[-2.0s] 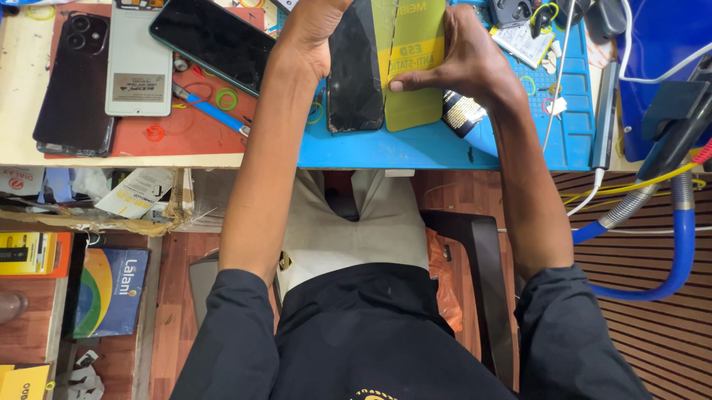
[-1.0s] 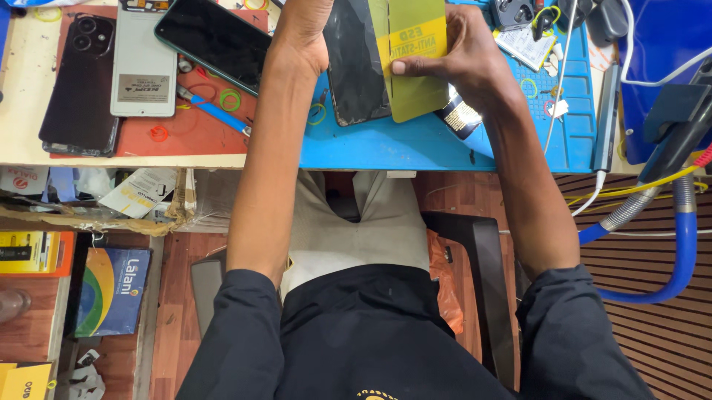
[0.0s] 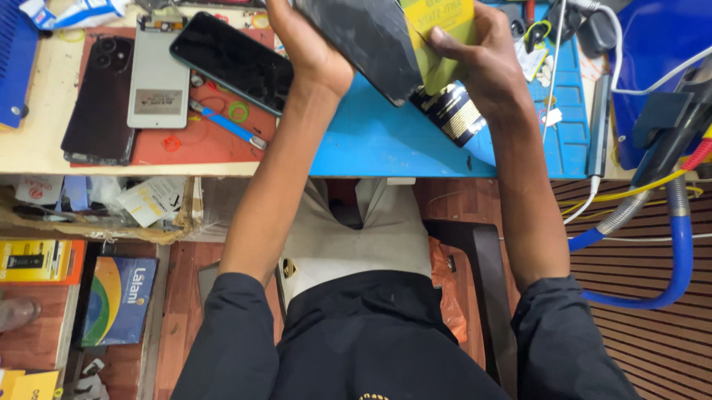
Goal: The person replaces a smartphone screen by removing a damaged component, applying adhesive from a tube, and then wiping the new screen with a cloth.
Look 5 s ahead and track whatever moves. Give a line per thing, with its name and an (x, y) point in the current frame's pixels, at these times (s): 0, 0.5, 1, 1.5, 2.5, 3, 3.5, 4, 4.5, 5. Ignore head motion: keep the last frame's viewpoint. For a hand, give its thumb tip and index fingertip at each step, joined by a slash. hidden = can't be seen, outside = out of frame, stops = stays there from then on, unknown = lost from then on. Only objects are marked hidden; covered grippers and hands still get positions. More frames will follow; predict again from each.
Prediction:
black smartphone: (362, 39) (389, 59) (397, 108) (379, 96) (385, 77) (389, 95) (383, 91) (378, 95) (378, 95) (371, 93)
yellow-green anti-static sheet: (438, 28) (463, 24) (443, 14) (435, 10) (454, 15) (444, 23) (436, 31) (424, 32) (421, 34) (406, 37)
cracked clear screen protector: (362, 39) (389, 59) (397, 108) (379, 96) (385, 77) (389, 95) (383, 91) (378, 95) (378, 95) (371, 93)
left hand: outside outside/(427, 29) (386, 91)/(449, 70) (409, 52)/(433, 60) (405, 34)/(437, 37) (396, 14)/(433, 44) (375, 6)/(426, 46) (376, 8)/(426, 53) (377, 14)/(419, 47) (371, 9)/(410, 42)
right hand: (430, 37)/(430, 13) (459, 53)/(468, 9) (468, 23)/outside (445, 41)/outside (454, 27)/outside (451, 24)/outside (447, 30)/outside (442, 38)/(450, 7) (432, 48)/(441, 6) (415, 65)/(426, 11)

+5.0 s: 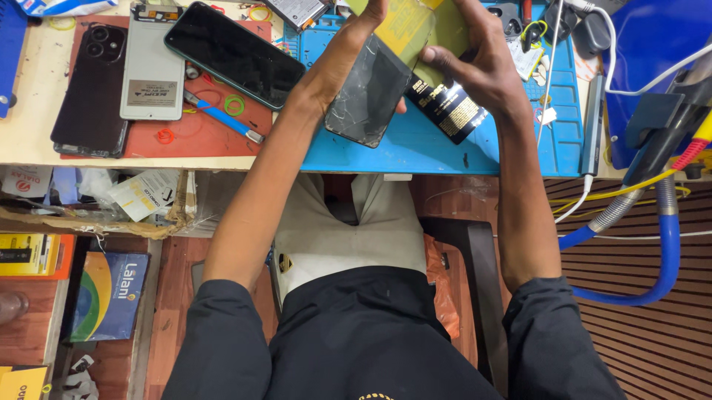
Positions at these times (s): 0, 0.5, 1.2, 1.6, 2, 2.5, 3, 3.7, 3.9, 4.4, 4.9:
black smartphone: (373, 86) (365, 79) (365, 63) (364, 59) (359, 54) (365, 46) (372, 58) (358, 48) (342, 42) (344, 46) (357, 55)
yellow-green anti-static sheet: (409, 29) (395, 33) (391, 36) (387, 38) (379, 47) (379, 48) (486, 15) hidden hidden hidden hidden
cracked clear screen protector: (373, 86) (365, 82) (363, 71) (363, 71) (360, 81) (376, 111) hidden hidden hidden hidden hidden
left hand: outside/(413, 34) (375, 5)/(403, 23) (360, 1)/outside outside outside outside outside/(392, 4) outside outside outside outside/(367, 6)
right hand: (418, 58)/(431, 3) (410, 75)/outside (401, 79)/outside (403, 82)/(418, 1) (397, 92)/(406, 9) (399, 81)/(408, 29) outside (398, 2)/(395, 20) (377, 75)/(375, 43) (389, 50)/(380, 64) (449, 25)/(447, 20)

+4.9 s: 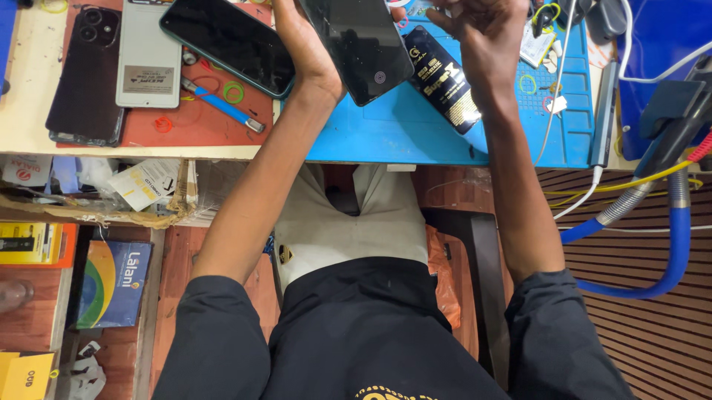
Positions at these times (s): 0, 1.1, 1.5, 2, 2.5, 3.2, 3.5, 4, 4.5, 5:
black smartphone: (358, 40) (364, 40) (368, 43) (367, 41) (371, 44) (375, 47) (383, 53) (383, 56) (387, 60) (385, 66)
left hand: outside outside outside outside outside outside/(406, 0) outside outside outside/(423, 17) outside/(432, 30)
right hand: (456, 8)/(453, 2) (443, 9)/(400, 44) (429, 24)/(397, 48) (392, 112)/(375, 43) (396, 70)/(379, 71) (398, 55)/(404, 56) (432, 13)/(440, 45) (394, 90)/outside (434, 13)/(438, 13) (438, 1)/(436, 1)

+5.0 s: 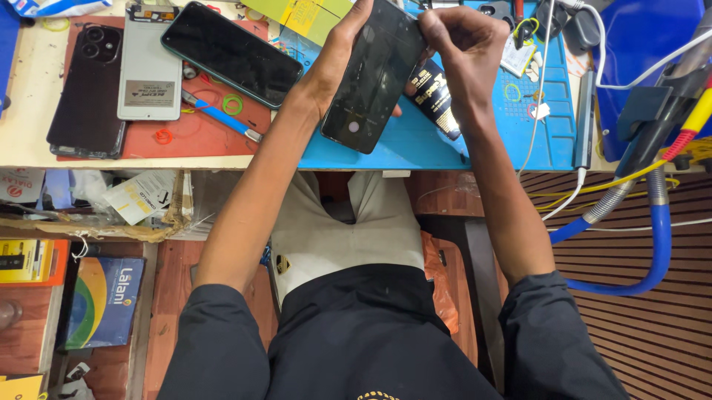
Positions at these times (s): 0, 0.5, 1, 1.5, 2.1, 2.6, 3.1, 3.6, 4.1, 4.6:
left hand: outside/(417, 43) outside/(418, 55) outside/(413, 53) outside/(414, 59) outside/(419, 58) outside/(406, 14) outside/(417, 52) outside/(392, 6) outside/(403, 15) outside/(372, 3)
right hand: (422, 17)/(421, 17) (433, 14)/(424, 17) (416, 32)/(411, 22) (417, 36)/(413, 29) (392, 32)/outside (348, 129)/outside (406, 12)/outside (353, 87)/outside (363, 126)/(401, 2) (422, 29)/(409, 32)

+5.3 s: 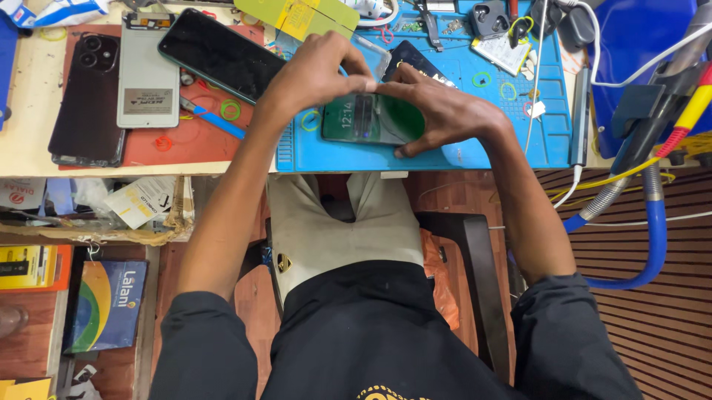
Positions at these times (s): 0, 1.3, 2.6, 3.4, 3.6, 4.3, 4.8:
small open cardboard box: hidden hidden (128, 135) (140, 205) (165, 224) (68, 286) (27, 348)
white plastic packet: hidden hidden hidden (100, 227) (172, 218) (86, 233) hidden
left hand: (370, 79)/(367, 70) (370, 107)/(356, 91) (128, 150)/(102, 151) (84, 225)/(79, 217) (91, 238)/(91, 225) (3, 330)/outside outside
right hand: (401, 157)/(370, 81) (403, 165)/(383, 102) (248, 188)/(244, 181) (122, 224)/(110, 215) (135, 250)/(129, 244) (85, 217)/(98, 214) (33, 356)/(10, 372)

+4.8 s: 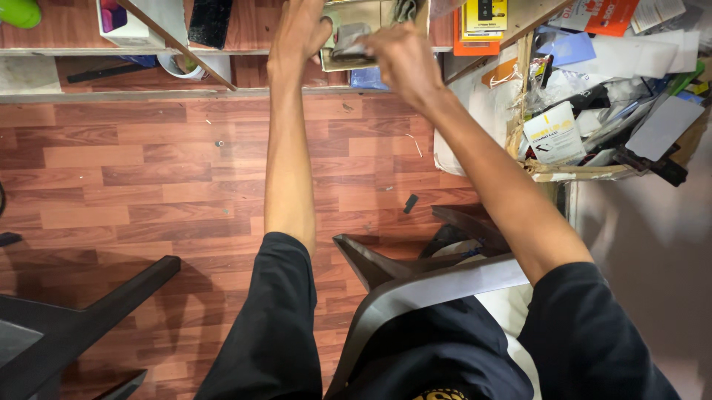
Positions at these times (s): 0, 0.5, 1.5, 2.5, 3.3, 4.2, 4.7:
small open cardboard box: (369, 33) (320, 83) (135, 16) hidden hidden hidden hidden
beige wiping cloth: (404, 11) (375, 34) (325, 73) outside outside outside outside
left hand: (318, 28)/(323, 4) (269, 56)/(280, 51) (271, 49)/(269, 52) outside outside outside outside
right hand: (378, 52)/(360, 45) (341, 85)/(337, 82) (327, 63)/(329, 49) outside outside outside unknown

